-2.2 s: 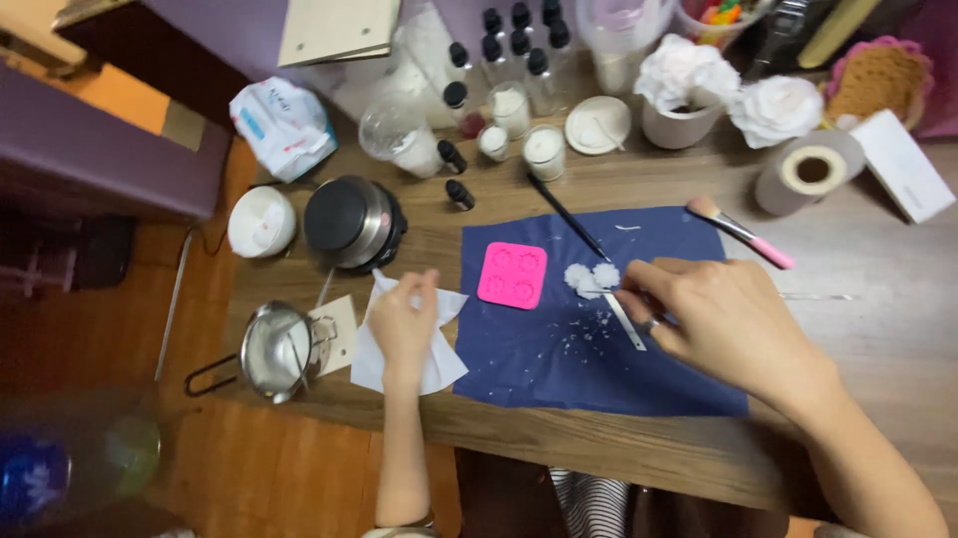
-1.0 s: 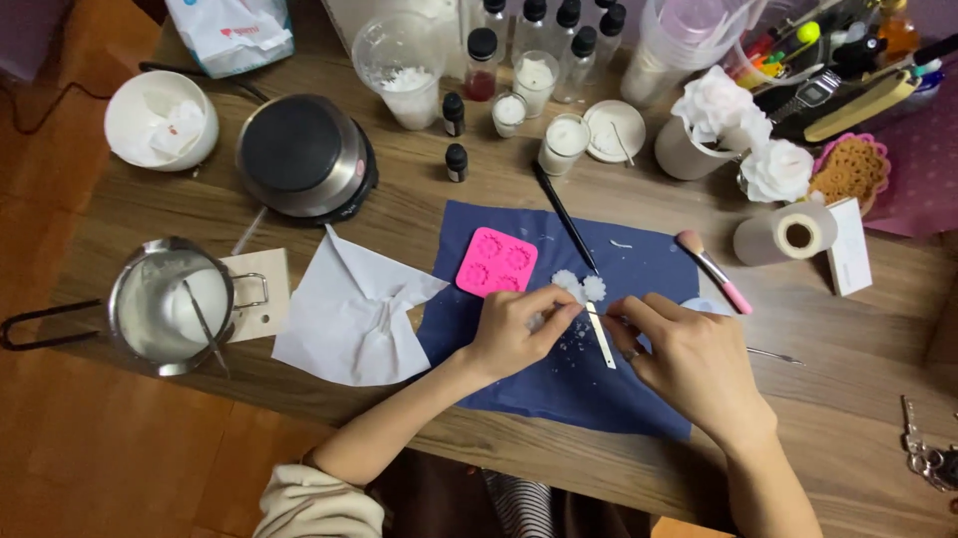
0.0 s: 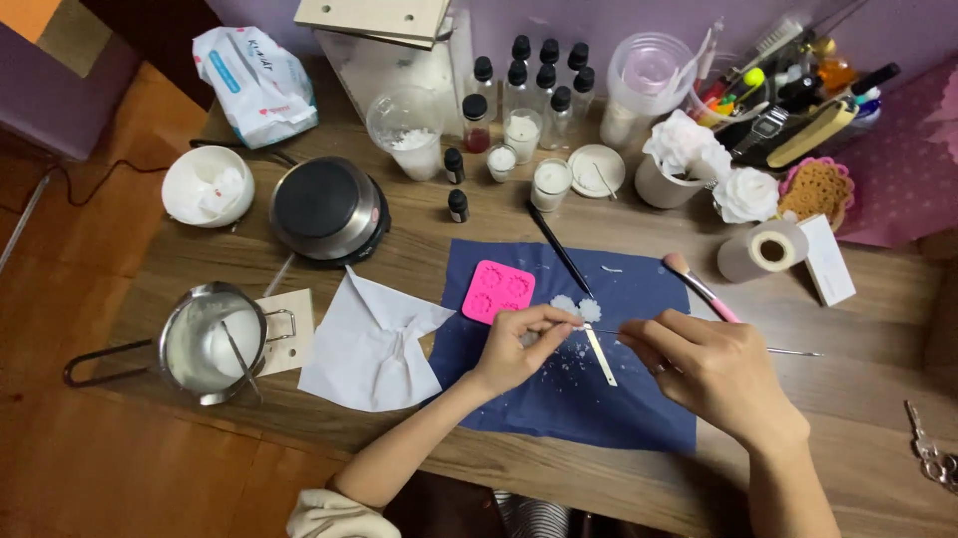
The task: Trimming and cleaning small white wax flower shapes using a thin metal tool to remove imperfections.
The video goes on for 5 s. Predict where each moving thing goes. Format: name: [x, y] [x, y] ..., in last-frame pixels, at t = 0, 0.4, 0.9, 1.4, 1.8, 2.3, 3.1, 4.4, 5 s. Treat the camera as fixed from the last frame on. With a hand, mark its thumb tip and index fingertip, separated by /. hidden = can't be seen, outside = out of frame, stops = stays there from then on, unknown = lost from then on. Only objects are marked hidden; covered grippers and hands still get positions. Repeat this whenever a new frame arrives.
thin metal sculpting tool: [614, 332] [602, 338] [594, 337] [603, 315] [610, 327] [590, 326] [581, 330] [589, 316] [588, 319]
small white wax flower: [528, 338] [535, 342] [546, 343] [560, 313] [564, 320] [548, 318] [548, 315] [555, 299] [555, 303]
left hand: [570, 328]/[581, 323] [572, 335]/[577, 344] [567, 317]/[585, 322] [567, 333]/[574, 283] [583, 348]/[579, 306] [580, 337]/[560, 304] [571, 327]/[558, 295] [553, 316]/[559, 297] [553, 319]/[559, 301]
right hand: [630, 334]/[630, 334] [613, 339]/[627, 349] [625, 359]/[615, 349] [620, 320]/[620, 331] [627, 333]/[633, 347] [626, 346]/[598, 318] [625, 334]/[594, 327] [620, 318]/[600, 310] [611, 324]/[602, 316]

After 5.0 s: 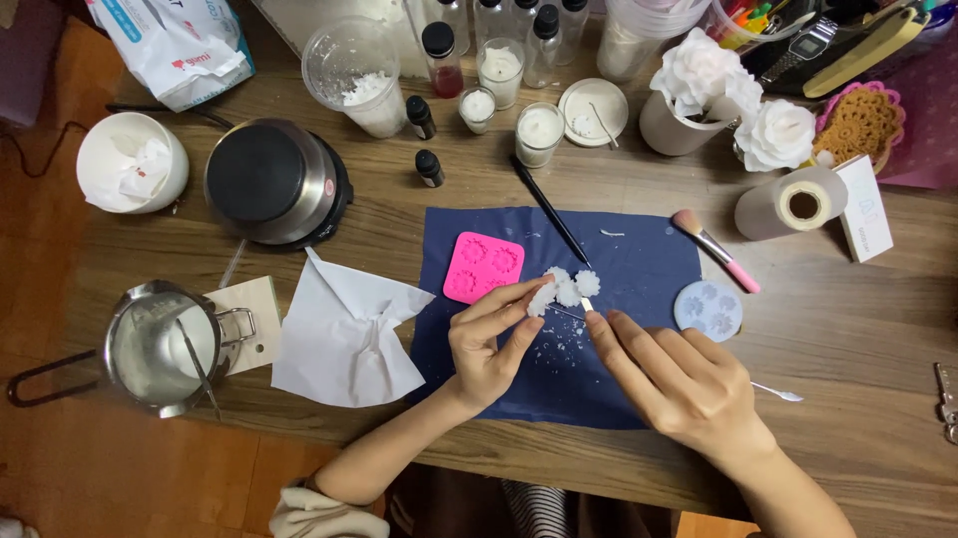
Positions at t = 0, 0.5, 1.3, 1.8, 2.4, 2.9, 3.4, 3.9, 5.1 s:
thin metal sculpting tool: [581, 318] [576, 308] [595, 311] [590, 327] [610, 310] [603, 315] [634, 315] [571, 331] [428, 391]
small white wax flower: [540, 299] [537, 290] [547, 281] [538, 284] [538, 285] [530, 278] [514, 285] stops
white tissue: [349, 332] [349, 332] [349, 332] [349, 332] [349, 332] [349, 332] [349, 332] [355, 329] [394, 404]
left hand: [540, 314]/[547, 291] [537, 306]/[543, 284] [539, 300]/[538, 248] [520, 292]/[538, 249] [524, 292]/[530, 253] [513, 277]/[532, 260] [515, 275]/[522, 266] [414, 341]/[382, 324] [394, 386]/[401, 395]
right hand: [608, 323]/[597, 314] [616, 332]/[590, 315] [619, 324]/[601, 321] [599, 332]/[596, 335] [624, 296]/[653, 329] [625, 310]/[632, 335] [659, 306]/[660, 337] [584, 341]/[592, 340] [452, 398]/[451, 396]

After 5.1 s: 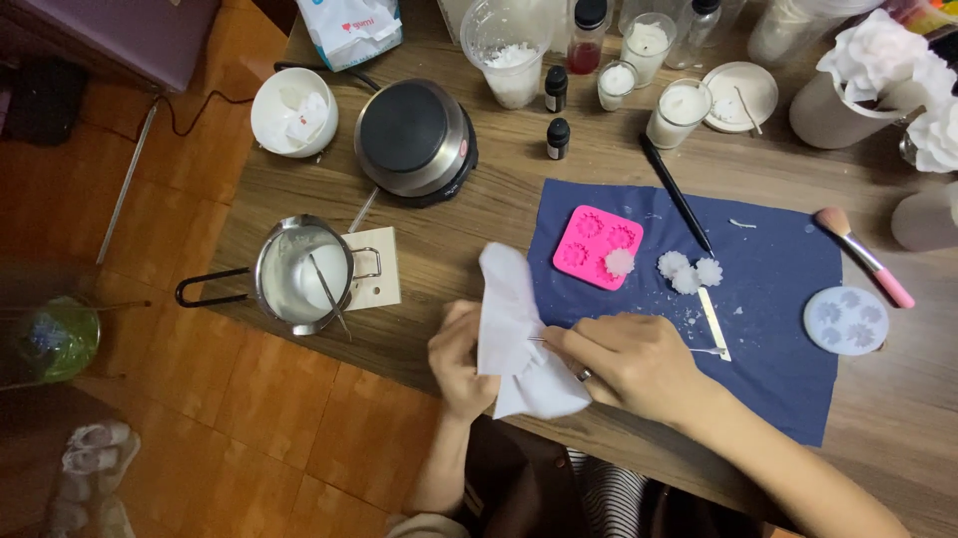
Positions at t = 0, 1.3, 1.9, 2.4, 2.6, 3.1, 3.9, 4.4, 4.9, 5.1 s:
thin metal sculpting tool: [542, 341] [597, 359] [496, 203] [448, 168] [448, 165] stops
white tissue: [518, 341] [554, 356] [446, 260] [442, 274] stops
left hand: [509, 331]/[511, 343] [500, 354]/[510, 336] [479, 295]/[482, 291] [482, 300]/[472, 261] [450, 232]/[433, 191] [519, 259]/[476, 168] [509, 259]/[476, 172] stops
right hand: [568, 350]/[561, 351] [621, 374]/[598, 351] [535, 256]/[507, 205] [478, 212]/[461, 184] [480, 218]/[470, 205] [485, 227]/[482, 216] stops

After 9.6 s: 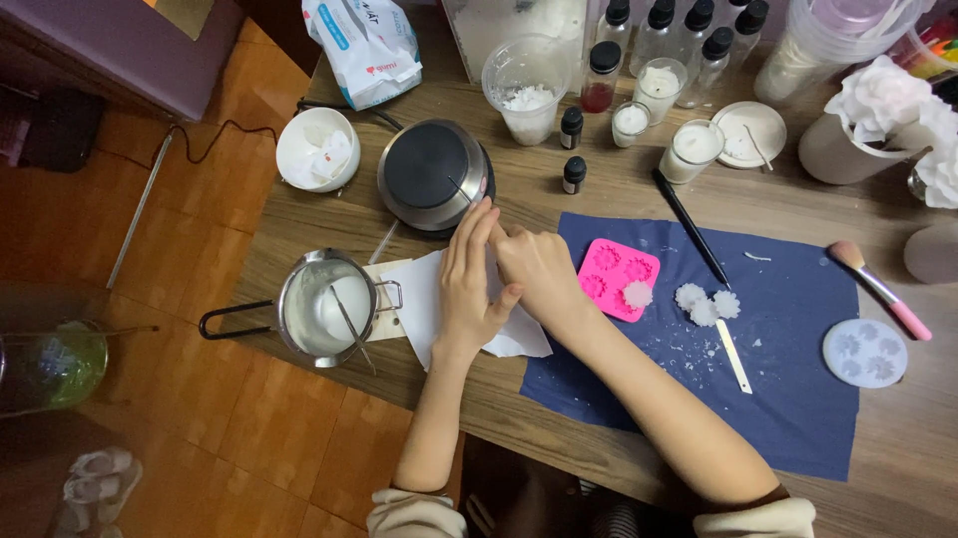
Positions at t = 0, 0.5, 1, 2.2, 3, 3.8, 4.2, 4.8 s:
thin metal sculpting tool: [465, 196] [466, 195] [466, 195] [467, 196] [696, 250] [869, 304] [816, 345] [780, 343]
small white wax flower: [636, 294] [636, 294] [636, 294] [636, 294] [636, 294] [724, 287] [701, 315] [700, 320]
right hand: [506, 260]/[501, 241] [507, 260]/[502, 239] [507, 261]/[500, 240] [507, 264]/[498, 233] [710, 263]/[696, 249] [904, 331]/[884, 311] [846, 367]/[835, 351] [843, 347]/[800, 340]

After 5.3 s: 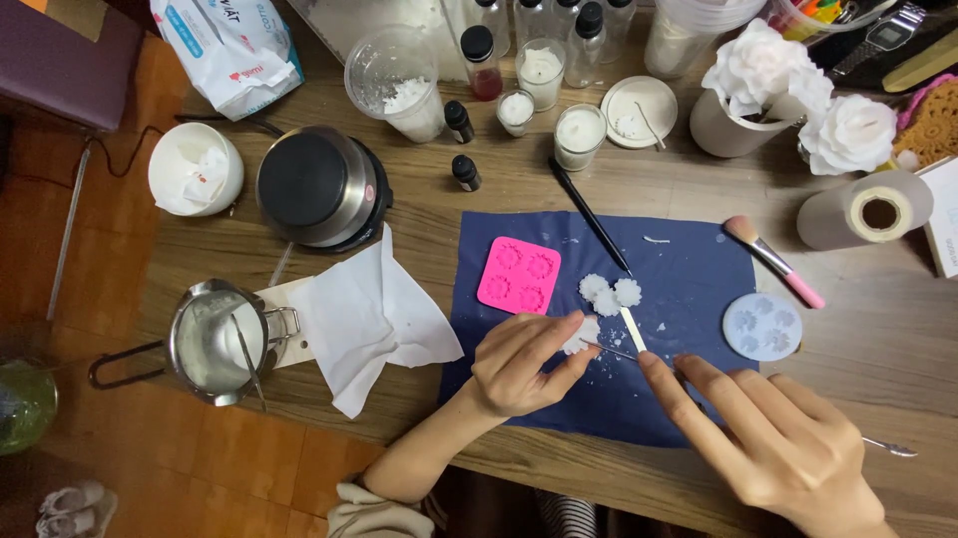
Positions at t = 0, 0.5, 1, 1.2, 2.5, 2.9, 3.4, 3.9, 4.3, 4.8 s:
thin metal sculpting tool: [635, 357] [633, 353] [633, 353] [635, 354] [631, 351] [631, 352] [627, 350] [635, 354] [632, 351] [619, 338]
small white wax flower: [581, 333] [582, 329] [583, 327] [585, 326] [589, 321] [593, 320] [598, 316] [602, 315] [598, 310] [582, 303]
left hand: [597, 344]/[575, 317] [600, 338]/[577, 315] [599, 334]/[579, 314] [601, 333]/[580, 312] [601, 324]/[584, 309] [603, 325]/[590, 310] [603, 324]/[595, 311] [605, 324]/[602, 315] [603, 320]/[597, 310] [588, 314]/[576, 298]
right hand: [690, 356]/[651, 350] [689, 356]/[651, 346] [696, 353]/[655, 344] [701, 358]/[653, 343] [696, 370]/[649, 345] [729, 386]/[650, 347] [707, 385]/[644, 346] [706, 388]/[650, 352] [703, 381]/[650, 345] [683, 364]/[633, 340]

